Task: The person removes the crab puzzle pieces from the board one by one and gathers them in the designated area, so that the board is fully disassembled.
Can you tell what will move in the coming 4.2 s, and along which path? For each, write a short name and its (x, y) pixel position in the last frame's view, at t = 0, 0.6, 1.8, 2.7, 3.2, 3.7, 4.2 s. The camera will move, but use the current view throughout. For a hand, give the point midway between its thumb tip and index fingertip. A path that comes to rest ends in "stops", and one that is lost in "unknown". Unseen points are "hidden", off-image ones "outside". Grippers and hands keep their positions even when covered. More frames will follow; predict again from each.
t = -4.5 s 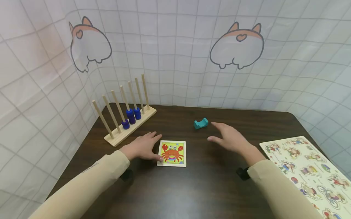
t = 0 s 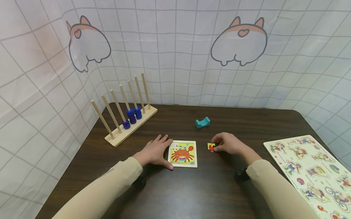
yellow puzzle piece with crab eyes: (183, 147) (183, 147) (182, 146) (183, 146) (185, 144) (217, 139) (225, 146)
right hand: (211, 145) (210, 145) (179, 146) (179, 144) (184, 141) (214, 138) (223, 145)

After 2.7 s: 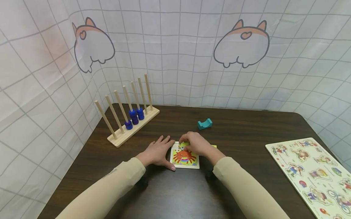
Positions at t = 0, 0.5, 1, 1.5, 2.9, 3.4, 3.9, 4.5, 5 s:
yellow puzzle piece with crab eyes: (185, 147) (187, 145) (219, 141) (227, 148) stops
right hand: (181, 145) (186, 142) (216, 139) (225, 146) (225, 149) (225, 149) (225, 149) (207, 146) (189, 149)

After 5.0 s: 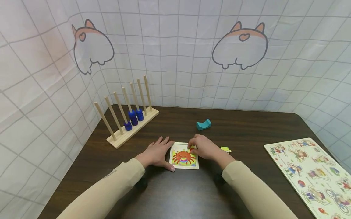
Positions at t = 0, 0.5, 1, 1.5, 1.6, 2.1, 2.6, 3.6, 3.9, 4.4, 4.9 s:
yellow and blue corner piece with red claw: (192, 148) (192, 149) (192, 148) (191, 148) (193, 146) (221, 139) (244, 150) (238, 152) stops
right hand: (188, 150) (189, 150) (189, 147) (188, 144) (189, 142) (219, 136) (240, 146) (235, 151) stops

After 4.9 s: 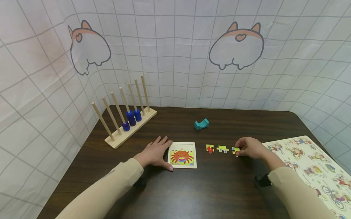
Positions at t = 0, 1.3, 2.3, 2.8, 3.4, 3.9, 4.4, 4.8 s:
yellow puzzle piece with red crab legs: (174, 155) (174, 155) (174, 154) (175, 154) (177, 152) (201, 141) (212, 157) (212, 158)
right hand: (233, 150) (202, 147) (176, 153) (176, 151) (177, 148) (202, 140) (212, 153) (212, 155)

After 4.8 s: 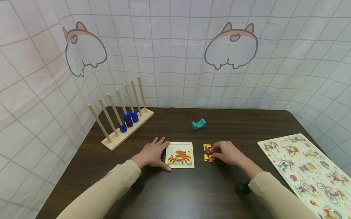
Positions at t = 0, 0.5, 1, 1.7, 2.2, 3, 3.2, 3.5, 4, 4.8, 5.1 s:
orange crab body puzzle piece: (180, 155) (180, 155) (180, 155) (180, 155) (180, 155) (180, 154) (179, 154) (179, 153) (179, 152) (210, 149) (222, 155)
right hand: (209, 154) (209, 158) (209, 157) (209, 157) (201, 150) (179, 152) (179, 152) (179, 151) (178, 149) (210, 145) (222, 150)

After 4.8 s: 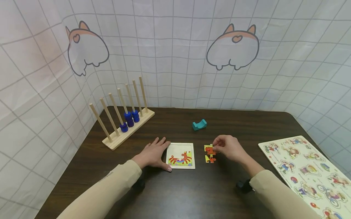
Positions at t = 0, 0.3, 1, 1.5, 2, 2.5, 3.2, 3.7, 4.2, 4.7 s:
orange crab body puzzle piece: (211, 150) (223, 156) stops
right hand: (211, 146) (223, 151) (223, 154) (222, 159) (223, 160) (223, 159) (223, 160) (223, 158) (210, 151) (187, 153)

